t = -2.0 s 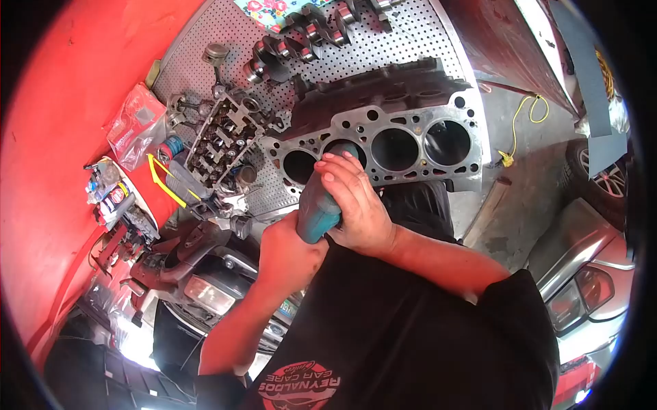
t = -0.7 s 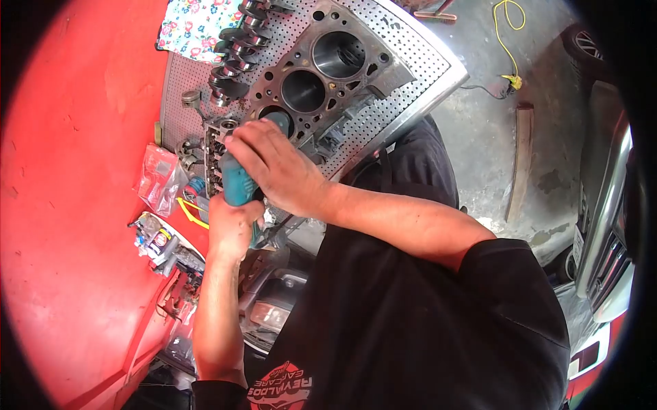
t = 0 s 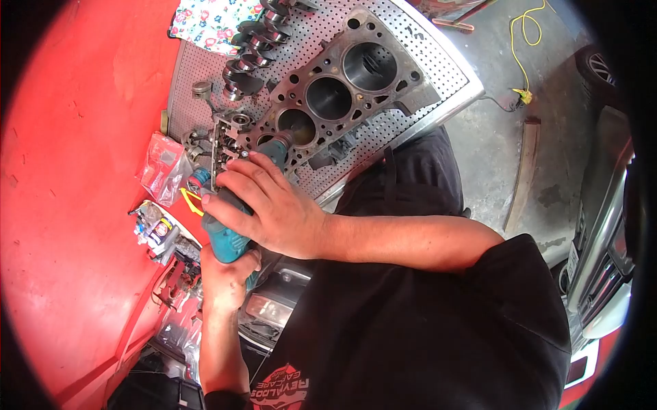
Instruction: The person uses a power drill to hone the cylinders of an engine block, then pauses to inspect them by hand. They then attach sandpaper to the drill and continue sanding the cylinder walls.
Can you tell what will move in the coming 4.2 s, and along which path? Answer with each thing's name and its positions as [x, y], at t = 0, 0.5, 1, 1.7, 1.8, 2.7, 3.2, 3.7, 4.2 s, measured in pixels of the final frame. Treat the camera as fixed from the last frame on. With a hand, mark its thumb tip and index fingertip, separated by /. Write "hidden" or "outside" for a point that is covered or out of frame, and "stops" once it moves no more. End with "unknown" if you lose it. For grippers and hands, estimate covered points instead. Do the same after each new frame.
left hand: [253, 253]/[256, 246] [247, 266]/[247, 241] [255, 252]/[255, 241] [257, 250]/[257, 240] [258, 251]/[257, 240] [255, 257]/[254, 242] [257, 252]/[256, 242] [259, 247]/[260, 239] [262, 244]/[262, 237]
right hand: [238, 223]/[207, 202] [232, 237]/[196, 218] [241, 220]/[208, 200] [242, 219]/[210, 199] [242, 219]/[209, 199] [238, 227]/[204, 208] [240, 222]/[206, 201] [243, 214]/[211, 194] [246, 213]/[214, 192]

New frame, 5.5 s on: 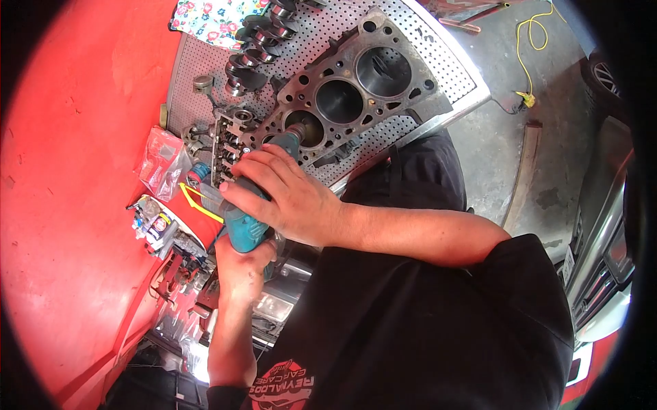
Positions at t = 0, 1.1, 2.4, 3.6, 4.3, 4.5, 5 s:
teal power drill with sanding attachment: [251, 203] [242, 222] [250, 208] [275, 174] [280, 161] [280, 162] [265, 186]
left hand: [268, 243]/[270, 235] [264, 259]/[264, 246] [270, 247]/[271, 239] [287, 211]/[285, 207] [291, 194]/[290, 195] [289, 196]/[289, 197] [279, 223]/[280, 221]
right hand: [257, 210]/[225, 189] [246, 236]/[214, 213] [254, 218]/[226, 197] [279, 179]/[255, 151] [286, 163]/[264, 133] [286, 164]/[264, 133] [270, 194]/[244, 166]

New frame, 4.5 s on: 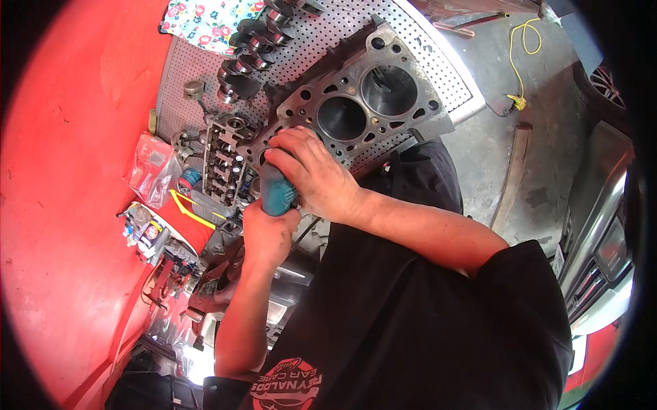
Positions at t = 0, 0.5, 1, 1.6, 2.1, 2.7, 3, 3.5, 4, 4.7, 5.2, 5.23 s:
teal power drill with sanding attachment: [281, 179] [268, 206] [246, 249] [252, 239] [254, 232] [269, 210] [277, 196] [283, 180] [282, 180] [256, 236] [253, 250] [253, 250]
left hand: [290, 212]/[289, 212] [282, 241]/[282, 238] [267, 283]/[260, 259] [273, 276]/[269, 260] [277, 267]/[274, 258] [285, 247]/[285, 241] [291, 230]/[291, 227] [295, 215]/[295, 214] [292, 215]/[293, 212] [277, 271]/[270, 254] [274, 287]/[268, 265] [274, 285]/[268, 263]
right hand: [288, 183]/[267, 153] [274, 215]/[248, 189] [250, 259]/[217, 252] [257, 247]/[225, 240] [260, 242]/[228, 232] [275, 218]/[246, 201] [284, 201]/[257, 178] [289, 184]/[267, 155] [290, 185]/[268, 153] [263, 244]/[229, 238] [259, 263]/[223, 253] [259, 261]/[223, 252]

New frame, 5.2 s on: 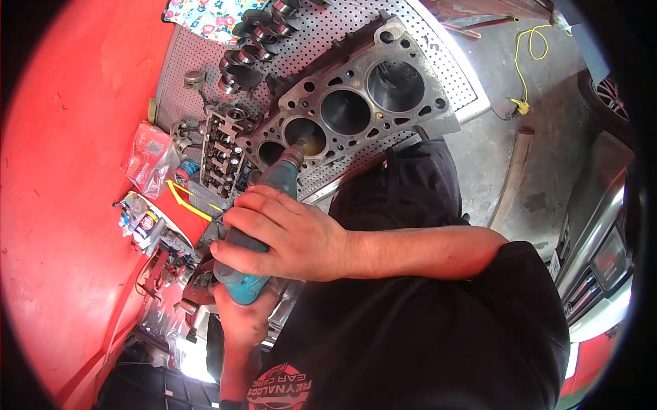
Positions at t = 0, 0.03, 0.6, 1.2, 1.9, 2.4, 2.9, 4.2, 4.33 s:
teal power drill with sanding attachment: [249, 245] [249, 245] [254, 232] [255, 229] [262, 217] [273, 200] [281, 179] [261, 224] [253, 234]
left hand: [269, 283]/[264, 260] [270, 281]/[264, 259] [275, 272]/[269, 251] [276, 271]/[270, 246] [283, 252]/[279, 242] [287, 238]/[287, 234] [292, 215]/[294, 215] [281, 261]/[279, 248] [277, 272]/[269, 245]
right hand: [254, 258]/[218, 247] [255, 256]/[218, 246] [261, 242]/[224, 235] [260, 237]/[224, 229] [270, 224]/[237, 212] [278, 205]/[249, 185] [288, 183]/[264, 156] [267, 232]/[233, 221] [261, 243]/[226, 232]

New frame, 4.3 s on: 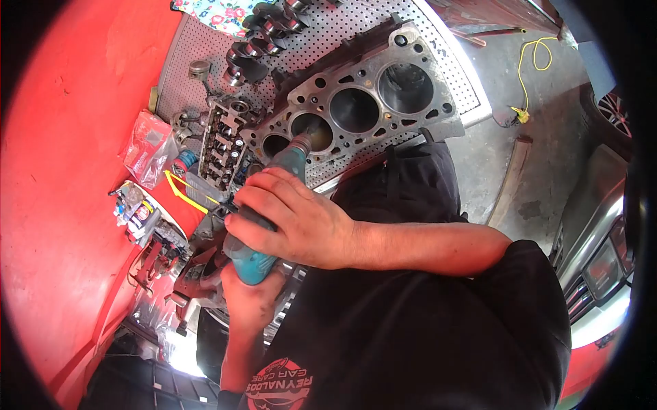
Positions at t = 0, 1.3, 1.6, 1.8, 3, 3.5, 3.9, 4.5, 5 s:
teal power drill with sanding attachment: [258, 227] [262, 220] [268, 208] [271, 202] [288, 168] [283, 182] [266, 216] [259, 234] [265, 223]
left hand: [279, 265]/[272, 238] [281, 260]/[278, 245] [287, 246]/[285, 239] [288, 240]/[287, 235] [298, 201]/[297, 203] [293, 218]/[293, 218] [285, 253]/[281, 245] [286, 269]/[270, 241] [285, 260]/[282, 248]
right hand: [265, 235]/[233, 223] [267, 228]/[235, 214] [271, 218]/[245, 198] [275, 212]/[248, 189] [296, 168]/[274, 142] [288, 186]/[266, 161] unknown

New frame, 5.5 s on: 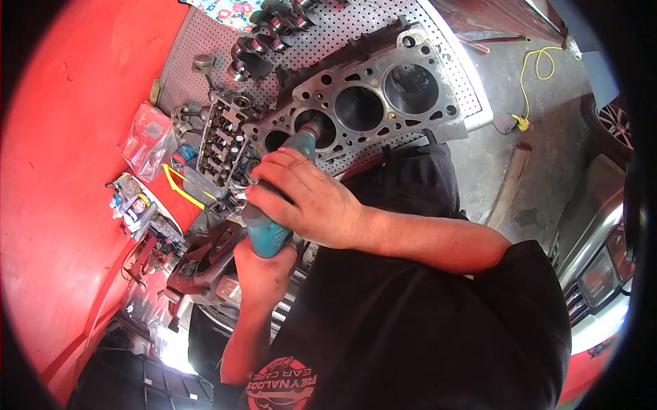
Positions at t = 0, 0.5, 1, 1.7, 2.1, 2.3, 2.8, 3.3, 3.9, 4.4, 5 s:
teal power drill with sanding attachment: [273, 203] [285, 182] [289, 167] [288, 164] [269, 203] [261, 219] [258, 225] [267, 210] [279, 188] [287, 169] [290, 163]
left hand: [288, 243]/[287, 239] [294, 219]/[293, 218] [298, 202]/[299, 204] [296, 200]/[295, 201] [282, 243]/[281, 239] [282, 256]/[273, 232] [285, 261]/[267, 230] [284, 249]/[281, 242] [291, 226]/[288, 227] [296, 207]/[295, 206] [298, 199]/[296, 199]
right hand: [277, 214]/[251, 193] [287, 187]/[265, 162] [299, 168]/[280, 140] [295, 165]/[276, 138] [274, 210]/[248, 187] [266, 228]/[238, 211] [261, 237]/[235, 218] [271, 220]/[246, 199] [285, 194]/[262, 169] [293, 174]/[273, 146] [296, 166]/[278, 137]

